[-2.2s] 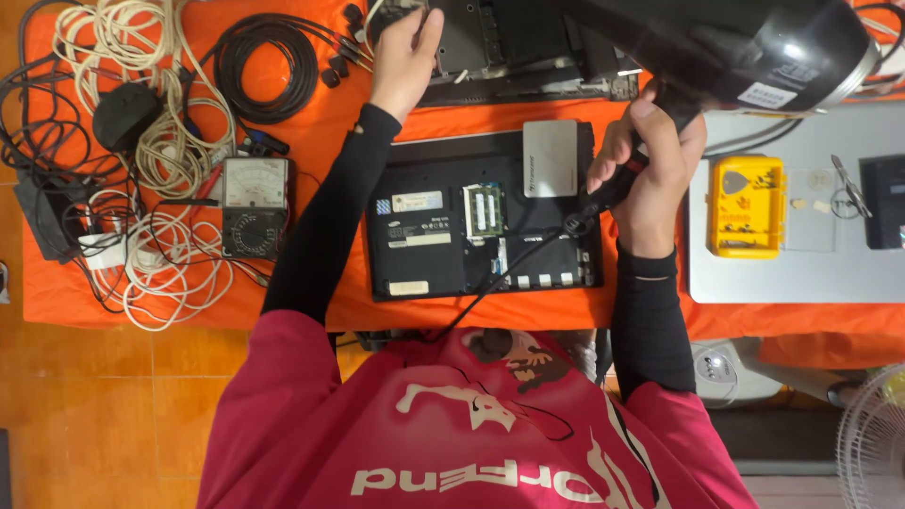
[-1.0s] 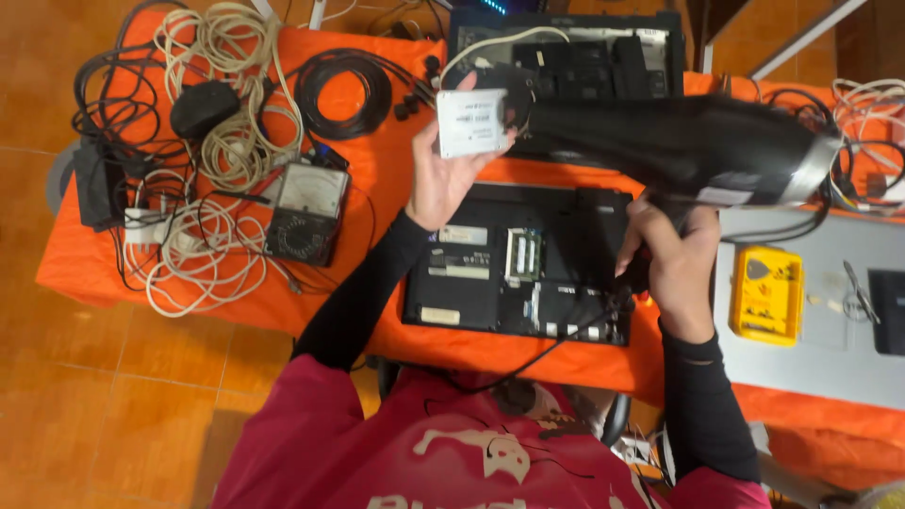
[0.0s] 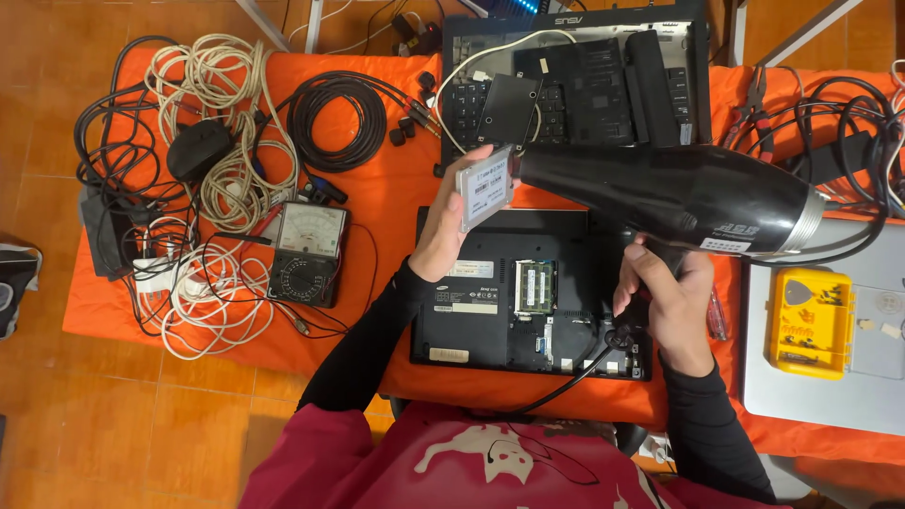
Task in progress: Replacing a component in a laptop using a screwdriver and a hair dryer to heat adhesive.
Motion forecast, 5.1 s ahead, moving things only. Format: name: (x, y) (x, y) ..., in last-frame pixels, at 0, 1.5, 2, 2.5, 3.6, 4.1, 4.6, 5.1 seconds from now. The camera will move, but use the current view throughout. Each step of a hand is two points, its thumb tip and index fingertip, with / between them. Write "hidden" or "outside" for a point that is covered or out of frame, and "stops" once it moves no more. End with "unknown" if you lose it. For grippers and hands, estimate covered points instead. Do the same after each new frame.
black hair dryer: (674, 195) (674, 207) (674, 211) (666, 213) (662, 202) (654, 203) (654, 210) (647, 218)
silver Transcend SSD: (485, 188) (478, 183) (486, 193) (492, 203) (480, 197) (455, 174) (459, 174) (476, 170)
left hand: (449, 191)/(485, 149) (466, 204)/(474, 151) (463, 207)/(485, 161) (492, 221)/(495, 170) (445, 201)/(482, 167) (406, 174)/(450, 143) (431, 188)/(435, 157) (434, 177)/(460, 154)
right hand: (637, 250)/(633, 247) (633, 264)/(630, 262) (632, 267)/(630, 263) (627, 269)/(625, 266) (628, 256)/(625, 253) (621, 258)/(619, 255) (618, 263)/(617, 260) (609, 270)/(608, 266)

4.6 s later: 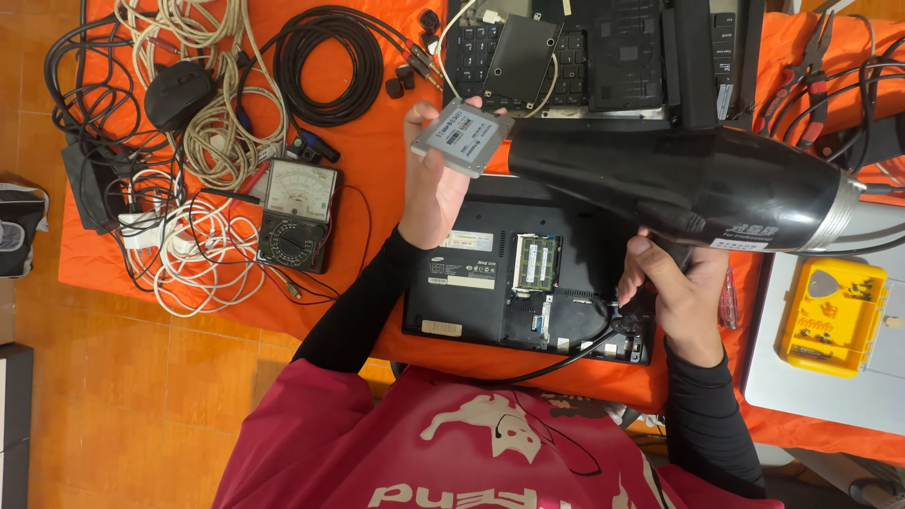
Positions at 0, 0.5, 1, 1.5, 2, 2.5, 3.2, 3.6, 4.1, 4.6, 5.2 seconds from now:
black hair dryer: (689, 182) (679, 191) (686, 183) (694, 178) (701, 172) (696, 171) (694, 188) (701, 179) (707, 184) (715, 176) (701, 177)
silver Transcend SSD: (462, 137) (484, 132) (479, 117) (479, 119) (468, 109) (475, 126) (485, 132) (505, 138) (510, 145) (508, 166) (472, 127)
left hand: (431, 149)/(438, 111) (436, 136)/(468, 107) (421, 119)/(503, 112) (430, 131)/(508, 112) (431, 134)/(457, 72) (428, 145)/(460, 74) (484, 172)/(487, 90) (509, 201)/(501, 104) (515, 207)/(503, 106) (491, 213)/(520, 130) (427, 152)/(494, 97)
right hand: (639, 241)/(639, 236) (628, 247)/(628, 242) (635, 239)/(636, 234) (642, 236)/(642, 231) (647, 232)/(647, 229) (647, 230)/(645, 227) (642, 246)/(640, 243) (651, 238)/(648, 235) (652, 241)/(649, 239) (661, 236)/(659, 233) (649, 236)/(647, 232)

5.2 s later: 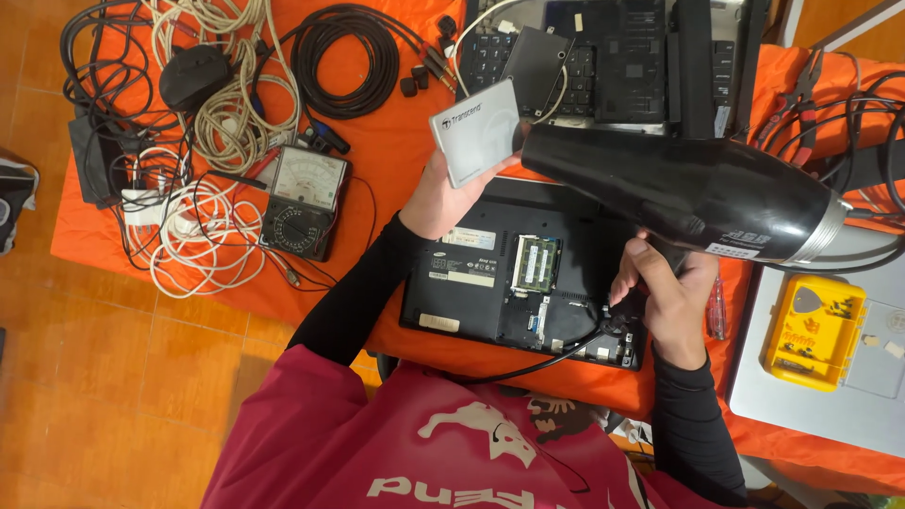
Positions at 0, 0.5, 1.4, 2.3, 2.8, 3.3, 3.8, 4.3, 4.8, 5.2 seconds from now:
black hair dryer: (686, 192) (687, 196) (706, 191) (687, 192) (681, 194) (674, 200) (685, 196) (674, 196) (528, 105) (339, 34)
silver Transcend SSD: (477, 133) (490, 114) (498, 160) (465, 140) (458, 135) (474, 125) (482, 131) (491, 148) (326, 84) (280, 97)
left hand: (434, 151)/(498, 108) (494, 168)/(487, 91) (470, 198)/(519, 136) (439, 173)/(481, 99) (444, 167)/(464, 89) (474, 144)/(454, 84) (485, 147)/(443, 79) (489, 148)/(491, 120) (302, 91)/(303, 60) (254, 100)/(244, 71)
right hand: (637, 245)/(635, 242) (637, 253)/(635, 250) (645, 241)/(642, 239) (637, 243)/(634, 238) (632, 246)/(630, 240) (627, 251)/(624, 250) (635, 247)/(633, 239) (639, 243)/(636, 238) (549, 150)/(547, 172) (369, 70)/(373, 83)

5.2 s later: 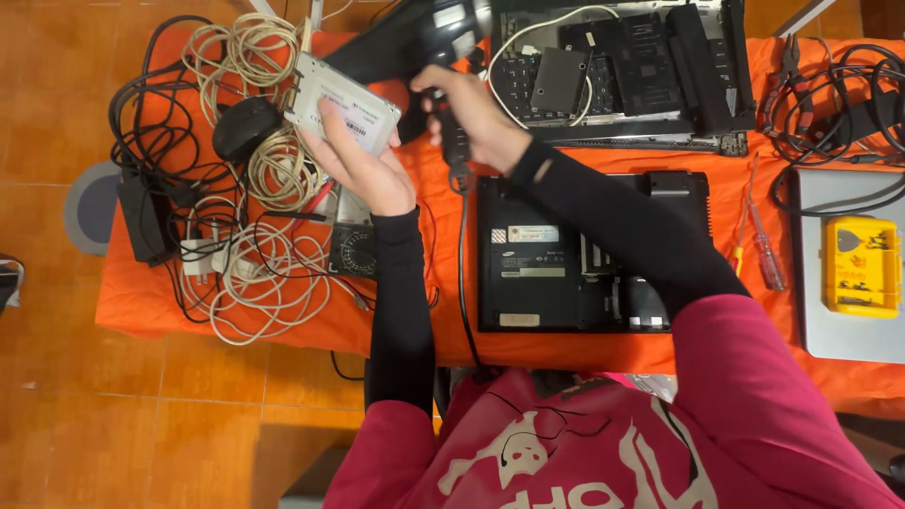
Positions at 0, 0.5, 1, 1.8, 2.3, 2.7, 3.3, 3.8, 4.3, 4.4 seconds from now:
black hair dryer: (410, 40) (378, 60) (427, 56) stops
silver Transcend SSD: (344, 110) (368, 103) (510, 111) (601, 181) (604, 186) (601, 191) (580, 168) hidden hidden hidden
left hand: (325, 112)/(306, 91) (353, 105)/(343, 81) (521, 120)/(507, 84) (615, 199)/(601, 143) (612, 222)/(595, 139) (589, 238)/(592, 140) (576, 215)/(569, 138) unknown
right hand: (420, 79)/(422, 92) (402, 124)/(414, 126) (684, 155)/(672, 143) (672, 202)/(692, 143) (608, 231)/(640, 148) (604, 231)/(641, 160) (624, 213)/(653, 152) (666, 150)/(678, 152) (675, 141)/(685, 154) (700, 134)/(708, 144)

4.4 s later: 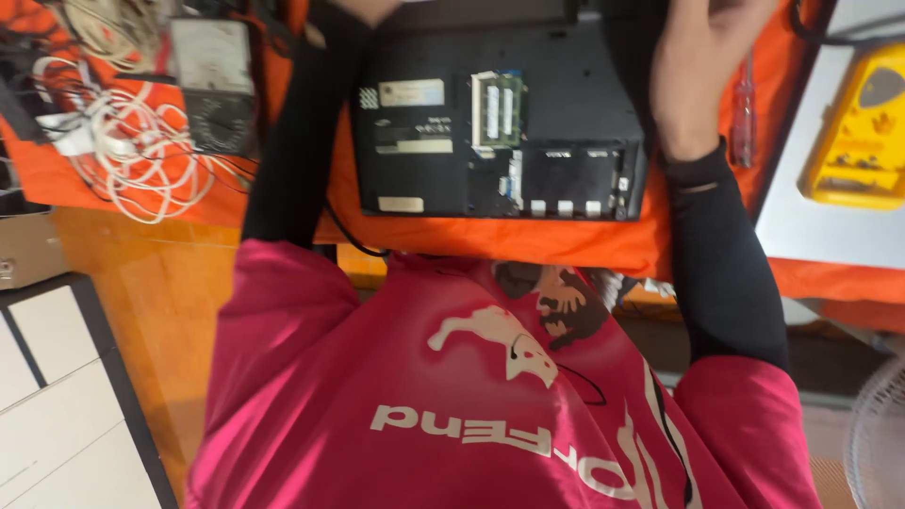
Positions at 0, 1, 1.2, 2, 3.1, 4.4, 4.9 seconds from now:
left hand: (429, 14)/(396, 11) (402, 27)/(396, 17) (404, 39)/(389, 30) (375, 17)/(378, 7) (404, 411)/(416, 396) (409, 476)/(424, 445) (431, 421)/(451, 412)
right hand: outside (597, 27)/(579, 55) (578, 39)/(564, 47) (593, 49)/(582, 54) (584, 35)/(573, 40) (578, 32)/(569, 33) (589, 30)/(577, 31)

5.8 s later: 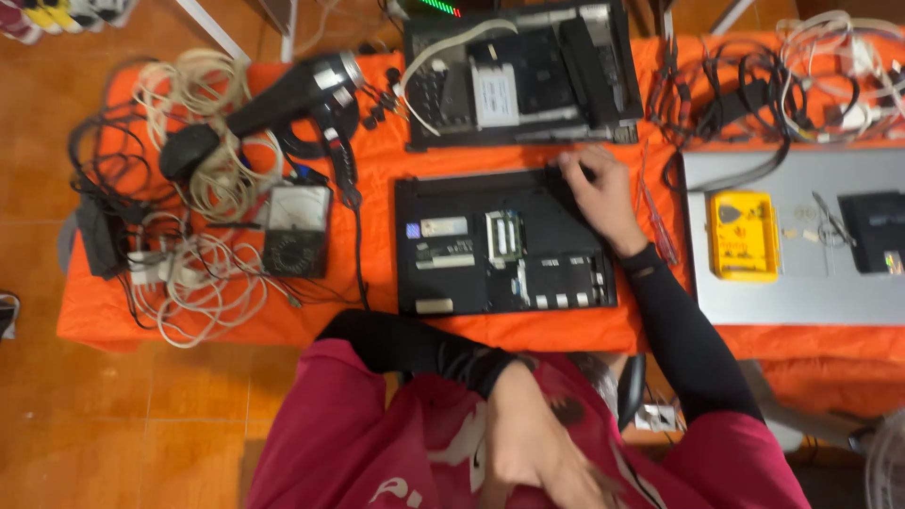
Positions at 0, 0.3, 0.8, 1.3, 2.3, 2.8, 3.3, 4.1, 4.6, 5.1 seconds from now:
left hand: (493, 505)/outside (524, 496)/(614, 465) (596, 359)/(625, 321) (597, 348)/(625, 321) (579, 342)/(619, 325) (575, 342)/(609, 325) (579, 344)/(605, 323) stops
right hand: (564, 154)/(563, 164) (572, 158)/(566, 171) (583, 142)/(569, 152) (578, 153)/(564, 161) (565, 160)/(556, 163) stops

